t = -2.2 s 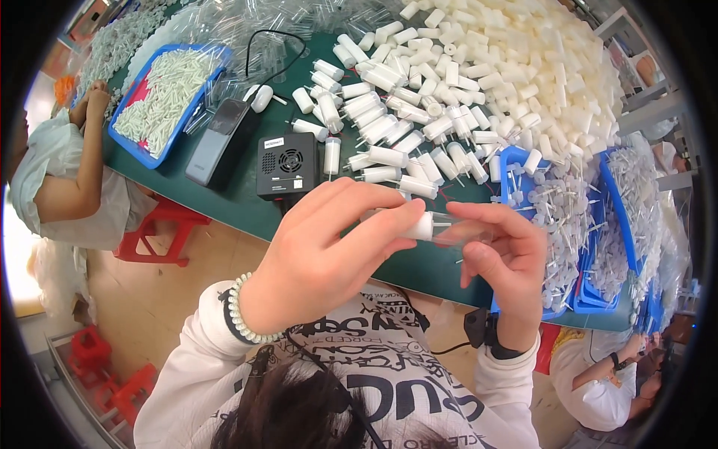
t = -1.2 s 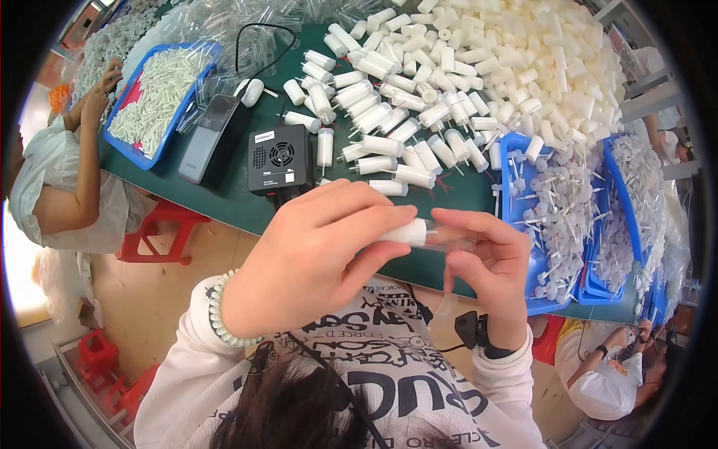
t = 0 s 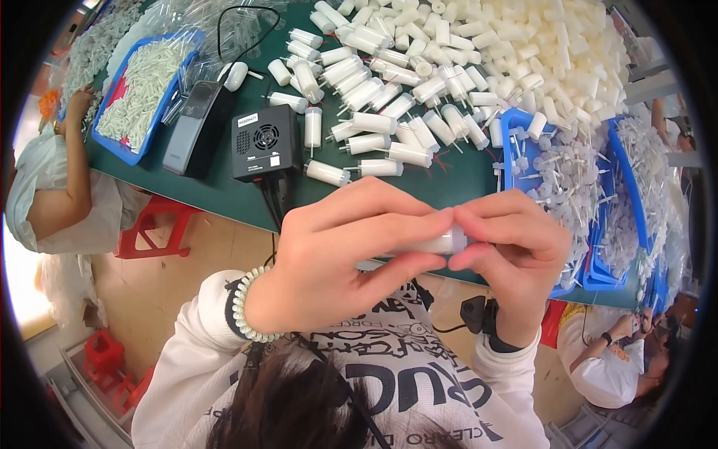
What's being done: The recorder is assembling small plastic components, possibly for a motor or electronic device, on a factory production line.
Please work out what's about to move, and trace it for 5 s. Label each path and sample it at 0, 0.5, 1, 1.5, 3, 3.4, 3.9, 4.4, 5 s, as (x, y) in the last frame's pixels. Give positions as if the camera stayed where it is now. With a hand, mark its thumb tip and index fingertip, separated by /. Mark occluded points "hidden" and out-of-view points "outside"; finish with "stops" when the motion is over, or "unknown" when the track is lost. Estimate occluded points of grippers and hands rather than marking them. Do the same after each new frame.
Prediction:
white foam cylinder with grey cap and stem: (432, 241) (448, 241) (434, 229) (438, 234) (447, 267) (434, 284) (454, 267) (443, 266) (424, 248)
clear plastic tube: (430, 241) (449, 241) (430, 230) (437, 236) (437, 267) (427, 283) (450, 267) (441, 266) (421, 248)
left hand: (424, 258)/(441, 218) (425, 255)/(454, 225) (432, 259)/(446, 205) (417, 249)/(448, 206) (436, 295)/(448, 236) (430, 312)/(441, 258) (428, 290)/(447, 238) (419, 275)/(437, 238) (410, 261)/(424, 222)
right hand: (452, 256)/(461, 220) (452, 254)/(467, 220) (465, 232)/(475, 194) (448, 238)/(455, 221) (460, 307)/(487, 249) (460, 302)/(482, 288) (481, 315)/(471, 238) (455, 286)/(459, 243) (446, 255)/(444, 237)

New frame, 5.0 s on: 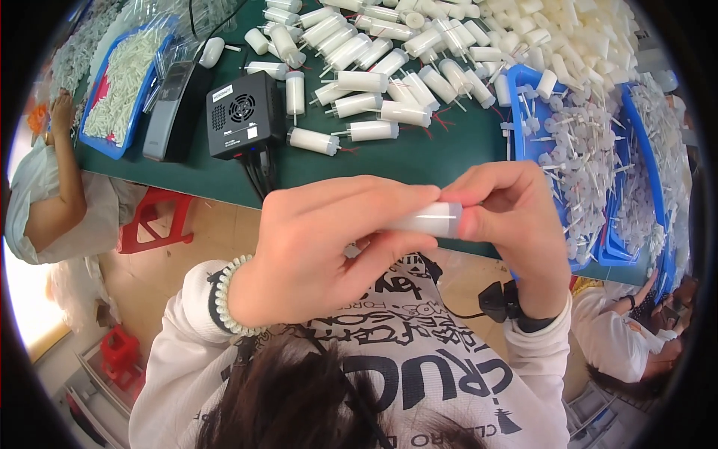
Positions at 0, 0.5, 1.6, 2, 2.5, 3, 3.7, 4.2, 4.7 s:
white foam cylinder with grey cap and stem: (426, 220) (434, 201) (379, 52) stops
clear plastic tube: (422, 220) (429, 201) (379, 52) stops
white foam cylinder: hidden hidden hidden hidden (547, 182) (502, 202) (586, 164) (556, 170) (529, 180)
grey plastic cap with stem: hidden hidden hidden hidden (502, 143) (460, 149) (441, 166) (435, 167) (444, 170)
left hand: (410, 236)/(424, 189) (436, 207)/(442, 190) (387, 133)/(396, 57) (378, 135)/(389, 57) (449, 199)/(463, 110) (471, 178)/(462, 114) (445, 168)/(455, 155) (436, 172)/(452, 162) (433, 170)/(450, 160)
right hand: (452, 228)/(449, 207) (469, 199)/(471, 190) (550, 85)/(549, 68) (546, 93)/(541, 78) (529, 156)/(534, 143) (490, 168)/(496, 163) (570, 178)/(581, 130) (535, 184)/(551, 141) (514, 200)/(535, 159)

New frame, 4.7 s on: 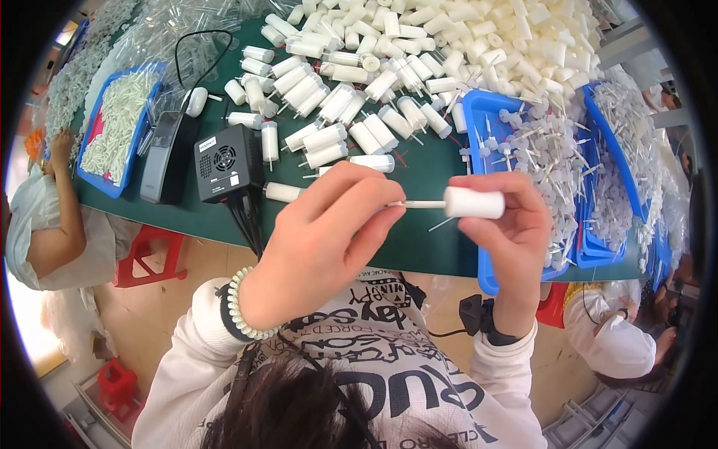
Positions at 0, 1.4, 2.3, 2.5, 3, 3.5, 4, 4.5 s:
white foam cylinder: (475, 203) (452, 235) (252, 188) (211, 176) (240, 166) (348, 199) (378, 227) (380, 191)
grey plastic cap with stem: (393, 204) (405, 232) (218, 178) (184, 190) (211, 188) (293, 212) (322, 197) (343, 186)
clear plastic tube: hidden hidden hidden hidden outside (441, 190) (439, 224) (433, 205)
left hand: (384, 205)/(395, 195) (384, 253)/(390, 212) (218, 187)/(211, 151) (197, 201)/(185, 163) (238, 188)/(209, 174) (331, 216)/(289, 198) (351, 245)/(341, 228) (348, 211)/(342, 162)
right hand: (463, 223)/(479, 183) (451, 258)/(468, 218) (255, 40)/(270, 27) (235, 51)/(247, 37) outside (460, 222)/(459, 161) (455, 238)/(439, 197) (438, 227)/(431, 185)

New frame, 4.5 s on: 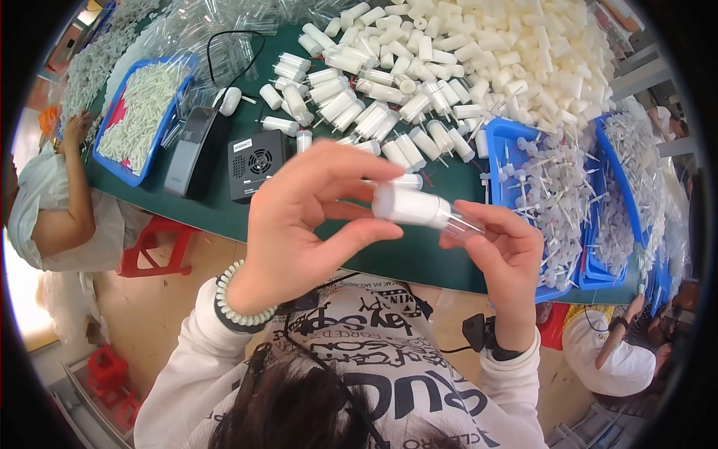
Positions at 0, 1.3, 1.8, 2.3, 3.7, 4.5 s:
white foam cylinder: (417, 209) (422, 257) (426, 274) (438, 259) (431, 261) (432, 277)
grey plastic cap with stem: (384, 201) (459, 256) (463, 272) (469, 246) (467, 253) (466, 270)
clear plastic tube: (460, 224) (414, 257) (420, 275) (434, 261) (426, 263) (427, 277)
left hand: (389, 224)/(391, 180) (421, 287)/(422, 233) (425, 295)/(433, 252) (432, 288)/(443, 232) (426, 281)/(437, 239) (423, 293)/(435, 257)
right hand: (463, 245)/(460, 206) (450, 275)/(460, 244) (454, 287)/(468, 255) (463, 261)/(465, 231) (471, 267)/(468, 241) (471, 285)/(468, 264)

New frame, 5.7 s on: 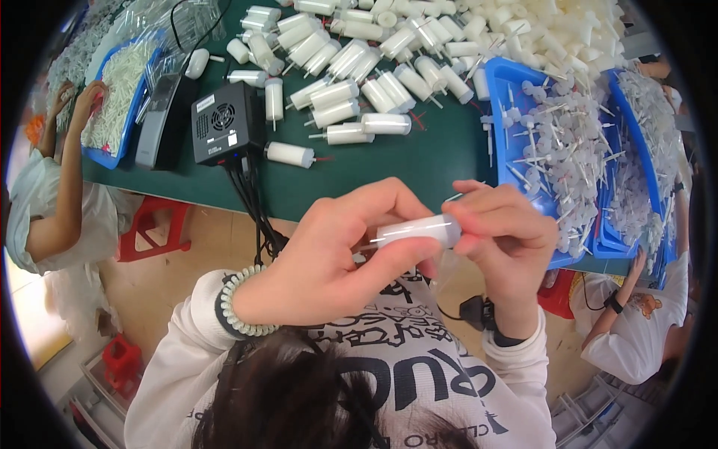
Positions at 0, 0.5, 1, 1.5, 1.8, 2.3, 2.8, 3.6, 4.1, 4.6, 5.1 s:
white foam cylinder: (413, 233) (397, 53) hidden hidden hidden hidden hidden hidden hidden hidden hidden
grey plastic cap with stem: (451, 230) (419, 64) hidden hidden hidden hidden hidden hidden hidden hidden hidden
clear plastic tube: (408, 235) (395, 52) hidden hidden hidden hidden hidden hidden hidden hidden hidden
white foam cylinder: hidden hidden hidden hidden hidden (410, 166) (421, 199) (413, 187) (398, 194) (228, 178) (154, 154)
grey plastic cap with stem: hidden hidden hidden hidden hidden (488, 154) (531, 210) (488, 180) (445, 197) (267, 175) (179, 140)
left hand: (419, 248)/(425, 234) (390, 70)/(399, 49) (353, 79)/(381, 19) (338, 178)/(366, 88) (333, 212)/(355, 116) (406, 197)/(430, 121) (411, 217)/(441, 162) (407, 191)/(439, 161) (393, 206)/(402, 168) (257, 198)/(241, 153) (177, 162)/(168, 114)
right hand: (448, 244)/(454, 222) (544, 150)/(544, 127) (515, 125)/(517, 111) (496, 4)/(504, 5) (482, 13)/(499, 11) (516, 146)/(467, 157) (485, 208)/(510, 195) (452, 194)/(469, 127) (443, 206)/(446, 132) (269, 188)/(220, 108) (231, 26)/(244, 10)

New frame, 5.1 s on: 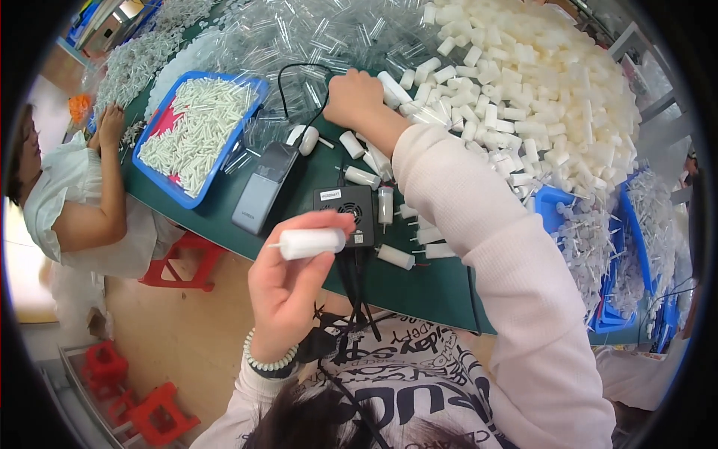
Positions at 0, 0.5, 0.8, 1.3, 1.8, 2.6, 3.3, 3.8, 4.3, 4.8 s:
white foam cylinder: (307, 242) (432, 244) (484, 272) (504, 278) (504, 280) (503, 301) (500, 304) (506, 318) (497, 307) (499, 317)
grey plastic cap with stem: (339, 239) (399, 258) (431, 268) (477, 281) (504, 265) (521, 298) (526, 296) (526, 309) (524, 300) (524, 312)
clear plastic tube: hidden (502, 202) (523, 269) (531, 277) (504, 287) (501, 301) (496, 305) (505, 318) (494, 308) (496, 318)
left hand: (331, 256)/(330, 212) (422, 268)/(441, 215) (461, 290)/(493, 251) (470, 296)/(488, 262) (495, 299)/(500, 251) (487, 315)/(512, 281) (497, 318)/(508, 281) (501, 327)/(519, 296) (503, 325)/(506, 293) (502, 328)/(507, 303)
right hand: (329, 108)/(341, 94) (515, 211)/(501, 179) (518, 286)/(517, 251) (519, 295)/(521, 262) (495, 298)/(496, 271) (516, 309)/(527, 282) (522, 315)/(533, 285) (522, 322)/(529, 300) (535, 308)/(523, 282) (519, 317)/(524, 293)

